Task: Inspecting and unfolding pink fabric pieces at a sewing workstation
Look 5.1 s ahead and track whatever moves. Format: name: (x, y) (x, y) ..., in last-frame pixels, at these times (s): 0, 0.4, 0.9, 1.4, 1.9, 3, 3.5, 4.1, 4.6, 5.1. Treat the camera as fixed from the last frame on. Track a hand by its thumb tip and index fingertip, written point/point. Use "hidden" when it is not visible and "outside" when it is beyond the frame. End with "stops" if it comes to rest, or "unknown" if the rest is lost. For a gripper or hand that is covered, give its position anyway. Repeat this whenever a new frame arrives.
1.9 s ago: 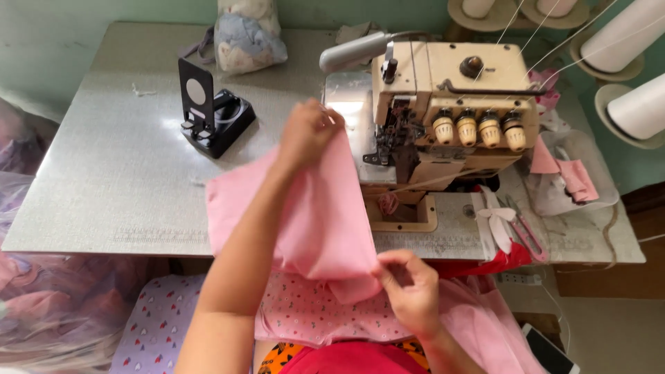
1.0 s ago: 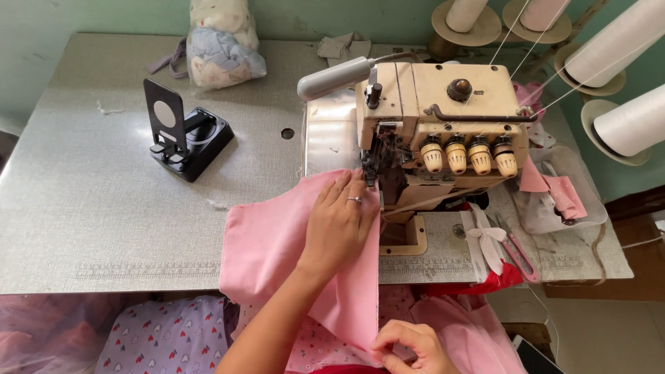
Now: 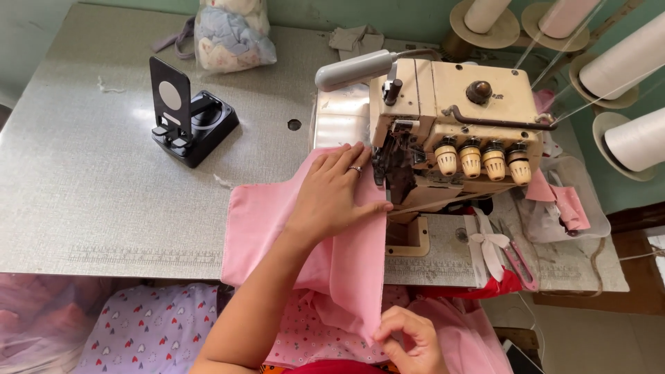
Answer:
pink fabric piece: (314, 237) (310, 221) (314, 208) (306, 218) (341, 275) (359, 335) (357, 327) (307, 337) (288, 331) (290, 334)
left hand: (392, 204)/(368, 145) (381, 220)/(362, 131) (339, 237)/(362, 233) (347, 160)/(351, 161) (387, 343)/(373, 301) (341, 347)/(322, 321) (310, 294)/(314, 304) (289, 320)/(282, 297) (277, 302)/(283, 294) (287, 309)/(295, 303)
right hand: (376, 334)/(378, 340) (382, 286)/(383, 285) (391, 273)/(389, 259) (395, 207)/(385, 198) (390, 230)/(380, 234) (371, 319)/(366, 318) (404, 311)/(405, 309) (325, 361)/(320, 355) (302, 351)/(293, 351) (294, 311)/(295, 308)

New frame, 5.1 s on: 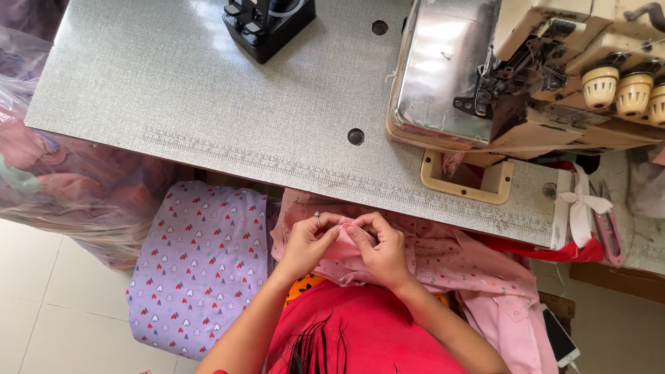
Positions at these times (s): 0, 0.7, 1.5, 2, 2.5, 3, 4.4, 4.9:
pink fabric piece: (343, 249) (347, 247) (342, 134) (275, 138) (278, 123) (399, 184) (422, 182) (424, 148)
left hand: (343, 226)/(351, 221) (345, 221)/(351, 221) outside outside outside (458, 59)/(456, 61) (483, 99)/(488, 60) (486, 31)/(489, 3)
right hand: (349, 229)/(350, 227) (354, 231)/(362, 230) (369, 231)/(369, 220) (413, 247)/(415, 246) (408, 247)/(421, 225) (397, 311)/(398, 311) (412, 310)/(410, 313) (419, 264)/(417, 264)

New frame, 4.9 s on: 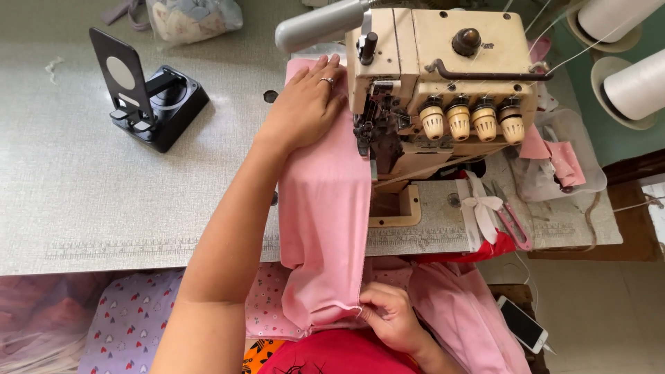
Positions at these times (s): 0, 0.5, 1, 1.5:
left hand: (344, 91)/(343, 68) (340, 97)/(345, 74) (315, 245)/(318, 232) (278, 205)/(274, 208)
right hand: (352, 305)/(351, 305) (354, 316)/(354, 315) (373, 327)/(374, 320) (361, 282)/(358, 279)

